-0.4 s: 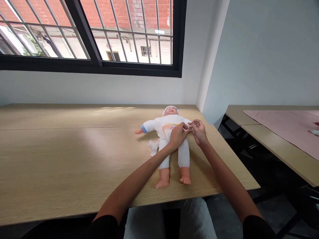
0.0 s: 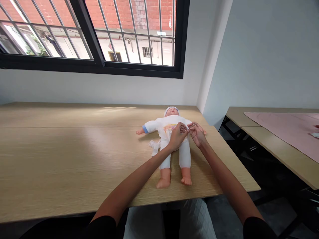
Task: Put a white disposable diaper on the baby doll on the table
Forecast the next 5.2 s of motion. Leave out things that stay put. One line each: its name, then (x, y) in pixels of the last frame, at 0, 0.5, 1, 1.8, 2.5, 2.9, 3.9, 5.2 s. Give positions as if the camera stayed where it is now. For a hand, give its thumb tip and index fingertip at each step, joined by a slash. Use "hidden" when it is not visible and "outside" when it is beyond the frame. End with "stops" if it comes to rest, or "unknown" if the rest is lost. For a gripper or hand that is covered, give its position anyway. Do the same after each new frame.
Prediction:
left hand: (189, 130)/(186, 129) (183, 128)/(183, 126) (182, 127)/(181, 126) (194, 144)/(192, 143) (191, 139)/(184, 128) (171, 132)/(172, 128) (151, 141)/(153, 141) (156, 127)/(153, 124)
right hand: (190, 127)/(193, 124) (186, 129)/(189, 125) (182, 130)/(186, 127) (184, 129)/(185, 129) (206, 121)/(201, 124) (204, 124)/(199, 125) (202, 125)/(198, 128) (156, 142)/(157, 136)

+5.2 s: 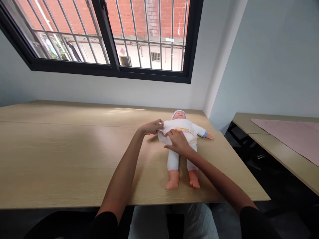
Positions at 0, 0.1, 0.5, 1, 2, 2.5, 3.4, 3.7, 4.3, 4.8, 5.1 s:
left hand: (166, 129)/(163, 126) (165, 129)/(163, 127) (164, 133)/(162, 129) (180, 128)/(173, 125) (182, 128)/(183, 127) (194, 123)/(190, 119) (199, 132)/(192, 130) (200, 135)/(192, 132) (201, 134)/(195, 133) (202, 138)/(195, 133) (203, 139)/(197, 135)
right hand: (165, 144)/(166, 138) (165, 142)/(165, 137) (172, 131)/(173, 132) (181, 130)/(180, 127) (191, 130)/(190, 124) (191, 118)/(192, 130) (194, 127)/(200, 147) (195, 129)/(201, 148) stops

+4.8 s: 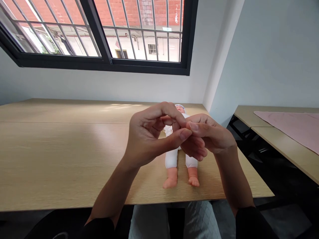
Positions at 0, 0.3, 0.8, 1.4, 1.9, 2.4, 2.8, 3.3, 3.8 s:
left hand: (197, 135)/(188, 130) (198, 137)/(190, 132) (195, 135)/(186, 131) (192, 125)/(183, 121) (191, 132)/(193, 130) (190, 132)/(190, 136) (195, 129)/(182, 121) (189, 118)/(176, 141) (189, 121)/(172, 151)

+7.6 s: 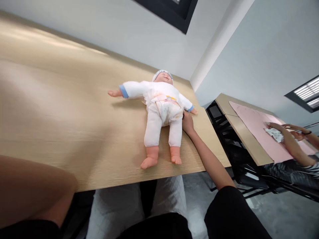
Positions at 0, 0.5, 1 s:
right hand: (178, 116)/(177, 116) (183, 104)/(177, 110) (182, 102)/(174, 100)

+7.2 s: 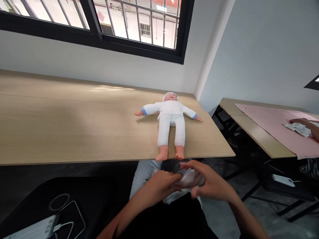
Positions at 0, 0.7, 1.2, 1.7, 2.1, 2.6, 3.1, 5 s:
baby doll in white suit: (171, 119) (171, 119) (170, 117) (171, 117) (169, 111) (177, 97) (181, 93) (174, 113)
white disposable diaper: (188, 179) (173, 170) (189, 166) (238, 113) (201, 139) (178, 145) (167, 141) hidden
left hand: (185, 189)/(186, 191) (156, 145)/(160, 144) (164, 140)/(175, 147) (173, 143)/(179, 145) (169, 123)/(180, 129) (180, 92)/(184, 96) (184, 81)/(191, 88) (183, 132)/(186, 133)
right hand: (189, 186)/(183, 161) (183, 173)/(176, 168) (201, 163)/(199, 162) (247, 121)/(248, 119) (203, 164)/(188, 148) (187, 167)/(171, 154) (175, 159)/(162, 147) unknown

